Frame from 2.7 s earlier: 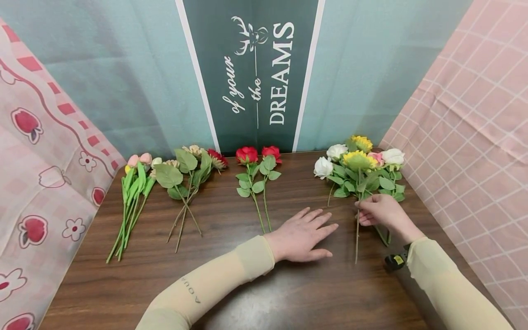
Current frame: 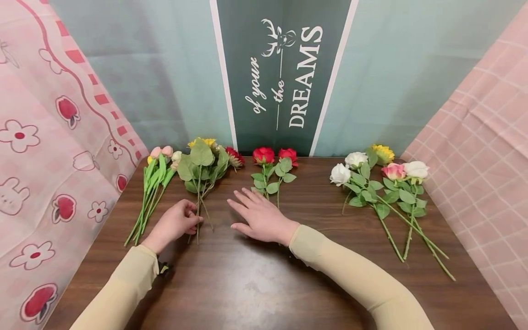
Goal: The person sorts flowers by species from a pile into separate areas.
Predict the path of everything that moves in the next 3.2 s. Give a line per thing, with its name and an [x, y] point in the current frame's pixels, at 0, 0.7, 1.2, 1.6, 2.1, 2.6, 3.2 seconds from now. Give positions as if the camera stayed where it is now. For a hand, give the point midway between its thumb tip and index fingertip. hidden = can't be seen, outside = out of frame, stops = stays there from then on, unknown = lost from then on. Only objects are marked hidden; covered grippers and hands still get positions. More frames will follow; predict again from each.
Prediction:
white rose: [363, 191] [363, 191] [363, 191] [367, 191] [365, 187] [326, 173] [271, 175]
left hand: [201, 217] [264, 209] [342, 242] [368, 258] [364, 253] [318, 226] [254, 215]
right hand: [233, 214] [325, 186] [404, 204] [402, 211] [397, 204] [345, 193] [284, 191]

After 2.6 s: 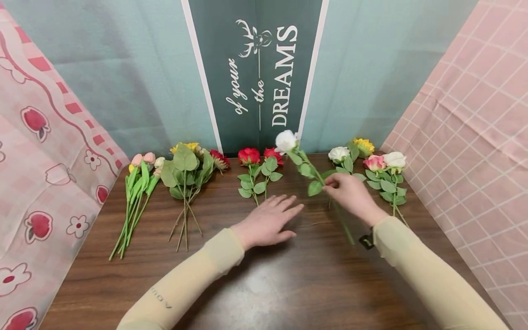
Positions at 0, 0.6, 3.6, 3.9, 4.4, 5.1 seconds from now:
white rose: [309, 170] [257, 175] [263, 179] stops
cream white rose: [394, 186] [394, 186] hidden [394, 187] [391, 170] [287, 174]
left hand: [305, 222] [241, 216] [371, 246] unknown
right hand: [330, 188] [270, 190] unknown

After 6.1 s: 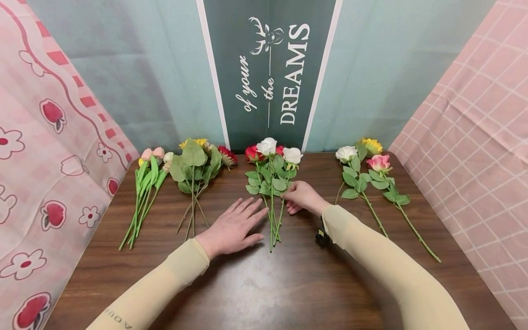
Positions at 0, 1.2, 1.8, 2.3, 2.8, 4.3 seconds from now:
pink rose: [394, 191] [394, 191] [394, 191] [393, 190] hidden [284, 171]
right hand: [288, 200] [372, 177] [411, 198] [403, 201] unknown

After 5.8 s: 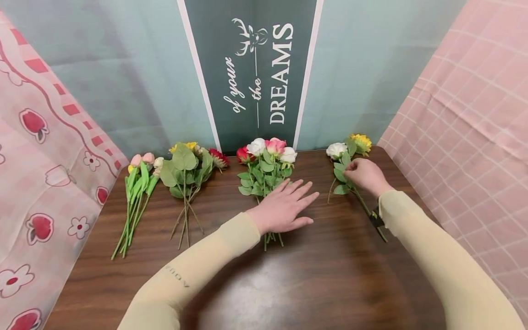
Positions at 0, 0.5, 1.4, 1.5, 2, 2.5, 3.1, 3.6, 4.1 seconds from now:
ruffled white rose: [346, 176] [346, 176] [351, 176] [351, 173] [328, 154] [267, 160] [265, 170] stops
left hand: [322, 208] [350, 213] unknown
right hand: [351, 174] [371, 188] [367, 191] [367, 188] [335, 172] [277, 179] [272, 190] [278, 186] [327, 167]

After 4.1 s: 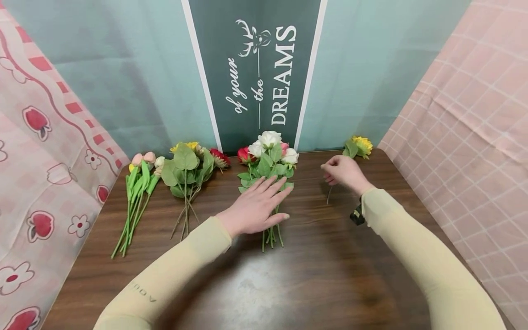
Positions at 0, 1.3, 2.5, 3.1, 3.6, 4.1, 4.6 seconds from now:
yellow sunflower: [352, 152] [352, 155] [272, 145] [273, 154] [274, 152] [238, 143] [193, 164]
right hand: [328, 169] [350, 167] [278, 171] [276, 180] [275, 180] [262, 185] [234, 194]

